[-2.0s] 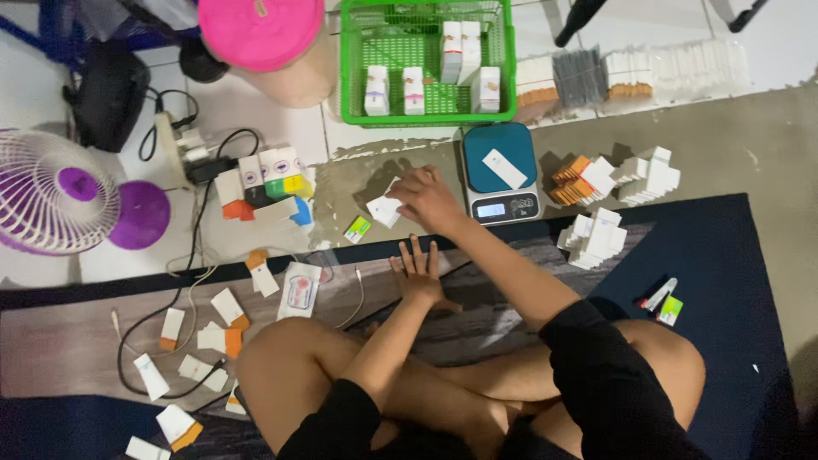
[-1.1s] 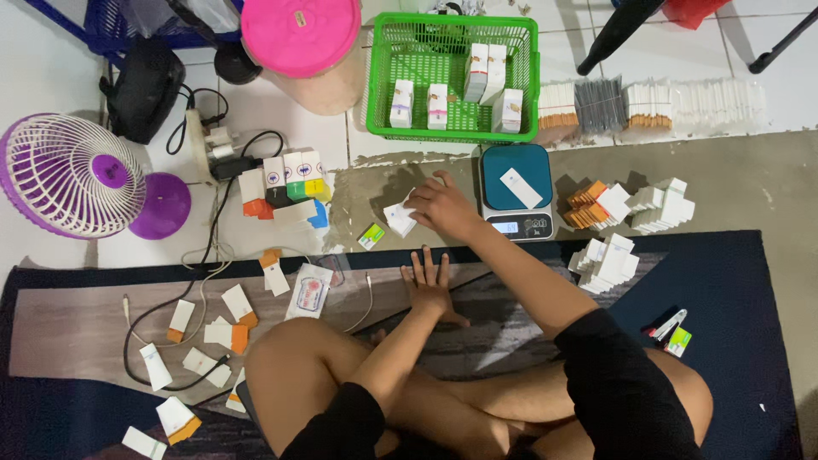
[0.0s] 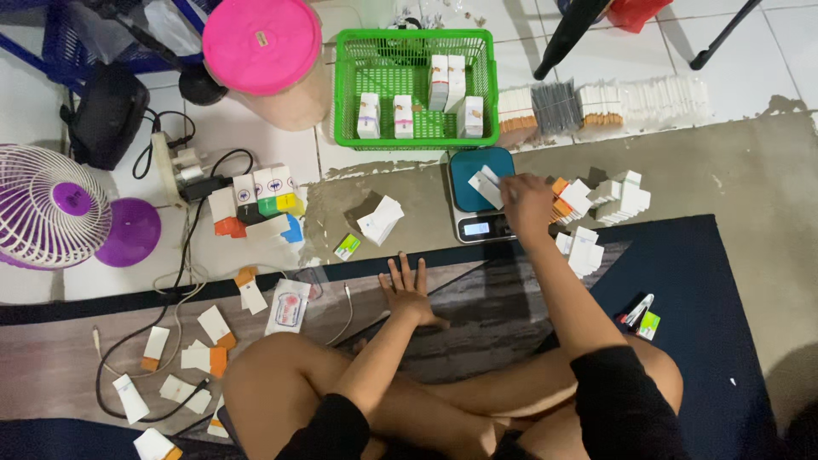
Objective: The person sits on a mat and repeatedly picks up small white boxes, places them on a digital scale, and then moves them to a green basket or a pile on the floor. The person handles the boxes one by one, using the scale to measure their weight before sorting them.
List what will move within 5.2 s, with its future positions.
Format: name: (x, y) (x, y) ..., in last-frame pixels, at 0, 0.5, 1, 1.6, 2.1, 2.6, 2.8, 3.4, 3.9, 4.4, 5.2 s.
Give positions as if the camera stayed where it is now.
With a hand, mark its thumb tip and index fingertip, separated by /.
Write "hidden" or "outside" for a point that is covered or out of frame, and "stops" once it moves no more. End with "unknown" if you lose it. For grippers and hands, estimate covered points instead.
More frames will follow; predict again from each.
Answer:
white card: (486, 189) (490, 190) (490, 190) (490, 190) (484, 184) (484, 187) (482, 186) (483, 184) (483, 185) (482, 176) (502, 181)
white card: hidden (383, 218) (384, 214) (490, 187) (484, 183) (484, 185) (482, 185) (483, 183) (483, 184) (482, 175) (503, 179)
left hand: (448, 317)/(421, 257) (442, 326)/(423, 258) (430, 304)/(421, 255) (433, 321)/(422, 257) (451, 327)/(420, 258) (443, 325)/(421, 257) (437, 323)/(421, 258) (439, 322)/(422, 257) (432, 324)/(421, 257) (433, 316)/(421, 256) (439, 327)/(421, 257)
right hand: (504, 181)/(501, 179) (444, 213)/(442, 206) (393, 206)/(407, 204) (438, 195)/(438, 190) (494, 194)/(495, 184) (501, 185)/(497, 182) (498, 187)/(492, 180) (492, 184)/(490, 183) (492, 184)/(492, 180) (489, 162)/(494, 164) (509, 168)/(510, 170)

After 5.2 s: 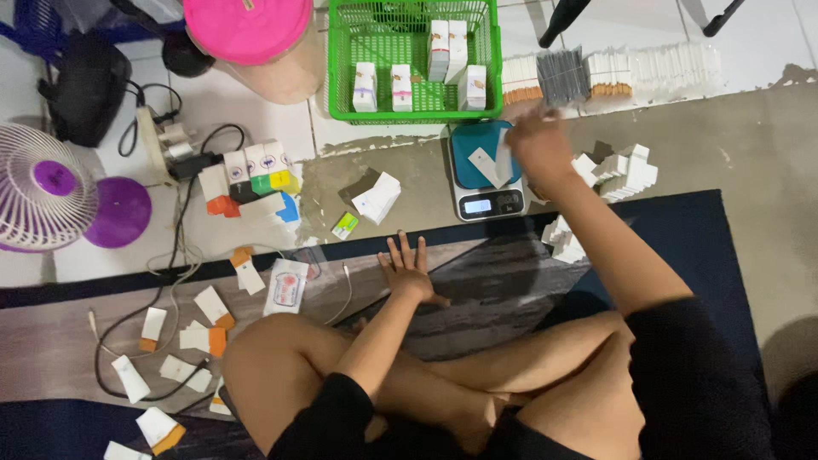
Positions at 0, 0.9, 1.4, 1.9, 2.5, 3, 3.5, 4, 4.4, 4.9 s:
white card: (504, 156) (479, 157) (481, 161) (473, 157) (477, 159) (498, 218) (496, 309) (504, 283) (514, 283) (495, 290)
white card: (505, 153) (503, 151) (506, 152) (475, 157) (477, 158) (497, 215) (491, 302) (491, 272) (498, 271) (407, 229)
left hand: (441, 307)/(421, 237) (452, 297)/(421, 235) (446, 301)/(422, 238) (450, 306)/(420, 239) (426, 285)/(421, 235) (457, 314)/(422, 244) (514, 314)/(505, 305) (521, 288)/(507, 273) (502, 273)/(495, 266) (410, 241)/(407, 237)
right hand: (510, 142)/(512, 144) (510, 143)/(511, 145) (495, 149)/(503, 143) (493, 162)/(494, 150) (487, 172)/(495, 151) (514, 223)/(516, 212) (506, 303)/(504, 275) (519, 286)/(515, 274) (531, 277)/(528, 278) (503, 280)/(502, 285)

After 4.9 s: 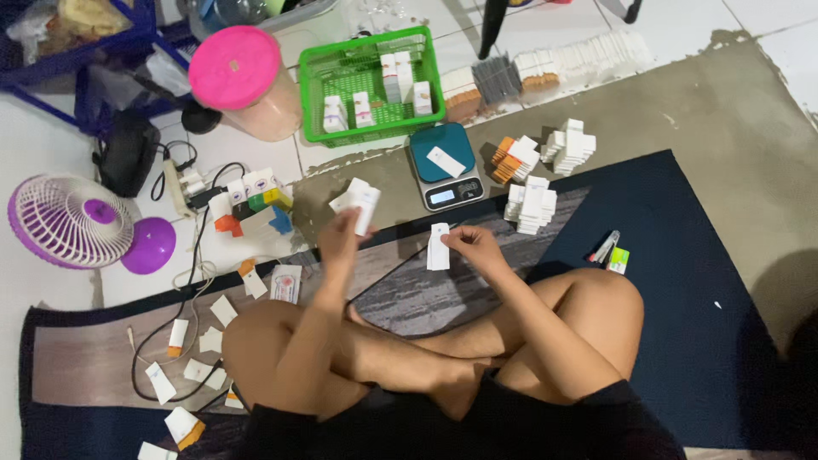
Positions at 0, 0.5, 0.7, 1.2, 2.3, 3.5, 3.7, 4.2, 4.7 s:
small stack of white cards: (446, 162) (446, 162) (446, 162) (446, 162) (446, 162) (423, 199) (408, 238) (416, 257) (416, 256)
white card: (438, 247) (343, 197) (340, 207) hidden hidden hidden hidden hidden hidden
white card: (364, 208) (299, 194) (296, 193) (357, 191) (429, 161) hidden hidden hidden hidden
left hand: (360, 211)/(362, 212) (284, 196)/(290, 197) (279, 192)/(285, 194) (334, 194)/(336, 194) (372, 207)/(365, 209) (374, 217)/(371, 213) (394, 243)/(387, 222) (404, 261)/(404, 257) (404, 261)/(405, 258)
right hand: (443, 236)/(444, 242) (355, 200)/(357, 192) (338, 198)/(340, 188) (346, 191)/(348, 193) (443, 157)/(442, 145) (422, 201)/(421, 198) (414, 241)/(409, 235) (426, 259)/(423, 253) (428, 256)/(426, 251)

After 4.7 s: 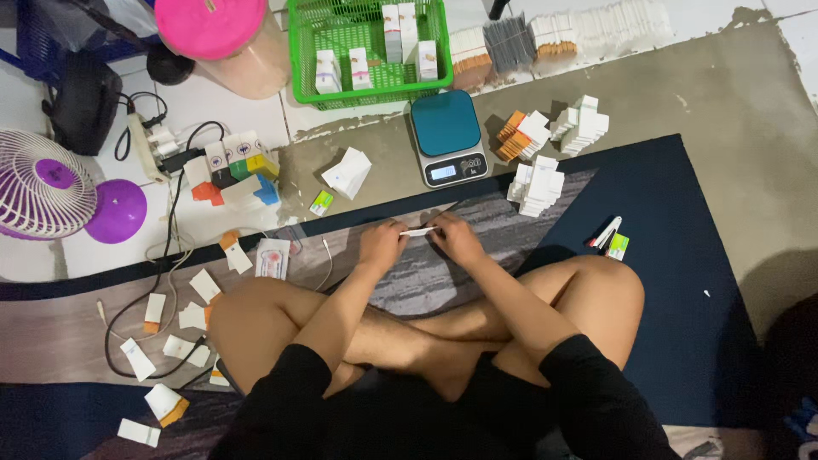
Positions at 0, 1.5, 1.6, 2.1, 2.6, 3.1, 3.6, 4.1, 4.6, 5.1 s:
small stack of white cards: (417, 231) (509, 228) (518, 228) (602, 185) stops
bunch of white cards: hidden hidden hidden hidden hidden hidden hidden (363, 164) (361, 154) (350, 148)
left hand: (405, 237)/(405, 233) (502, 227)/(493, 219) (517, 227)/(509, 222) (527, 310)/(510, 281) (528, 314)/(509, 282) (526, 314)/(509, 282) (532, 304)/(515, 276) (356, 158)/(354, 167) (368, 169)/(345, 168) (356, 158)/(339, 159)
right hand: (430, 233)/(428, 227) (538, 229)/(538, 225) (548, 231)/(550, 224) (625, 192)/(624, 196) (598, 249)/(610, 230) (584, 214)/(591, 212) (659, 173)/(657, 173) (770, 172)/(790, 165) (571, 218)/(568, 209) (520, 195)/(513, 189)

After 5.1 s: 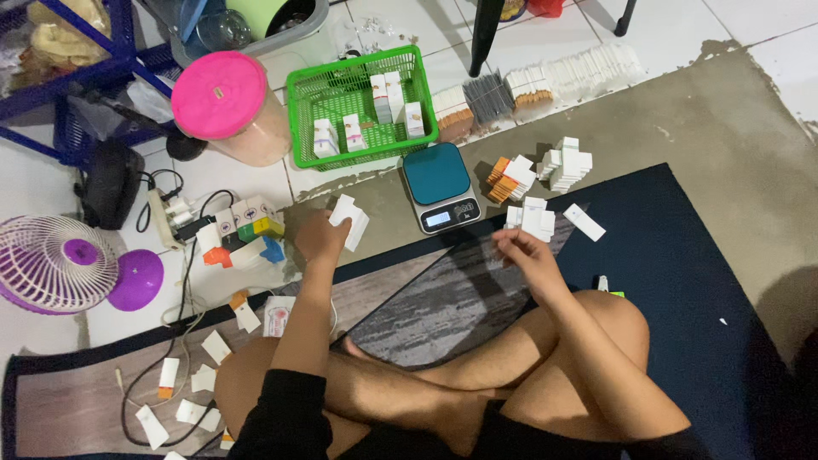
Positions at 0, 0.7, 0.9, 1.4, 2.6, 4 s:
bunch of white cards: (341, 211) (344, 219) (346, 220) (343, 214) (439, 182) (439, 182)
thin stack of white cards: hidden hidden hidden (354, 228) (354, 228) (458, 221)
left hand: (348, 219)/(332, 220) (343, 223)/(324, 224) (342, 220)/(327, 228) (342, 218)/(327, 217) (321, 244)/(314, 249) (452, 224)/(463, 220)
right hand: (501, 242)/(494, 237) (485, 220)/(477, 216) (484, 219)/(476, 216) (486, 218)/(478, 215) (478, 219)/(472, 214) (476, 221)/(476, 226)

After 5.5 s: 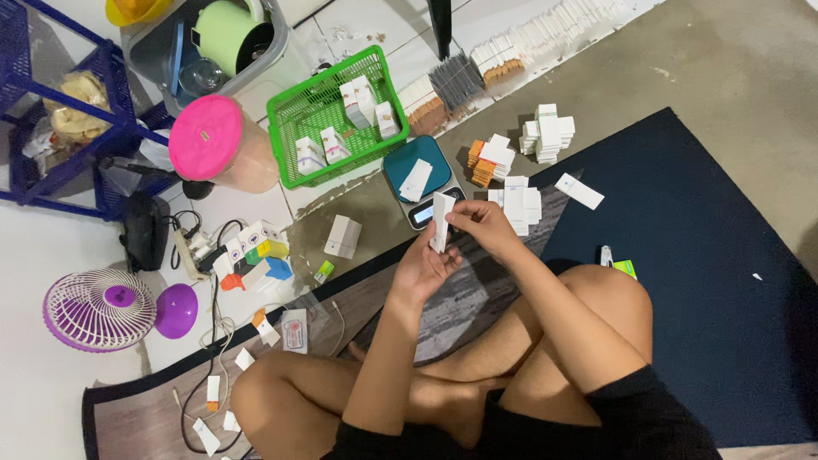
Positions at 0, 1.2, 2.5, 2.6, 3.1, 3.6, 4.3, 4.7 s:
thin stack of white cards: (441, 222) (454, 200) (450, 196) (449, 195) (450, 195) (456, 196) (446, 206) (428, 202)
left hand: (436, 221)/(447, 234) (419, 178)/(402, 173) (446, 188)/(443, 193) (444, 186)/(443, 193) (436, 185)/(433, 190) (413, 177)/(404, 179) (439, 199)/(437, 200) (420, 197)/(420, 200)
right hand: (446, 216)/(446, 217) (462, 190)/(461, 194) (455, 190)/(458, 191) (450, 193)/(454, 194) (455, 196)/(463, 198) (459, 191)/(467, 197) (443, 205)/(455, 212) (438, 214)/(440, 205)

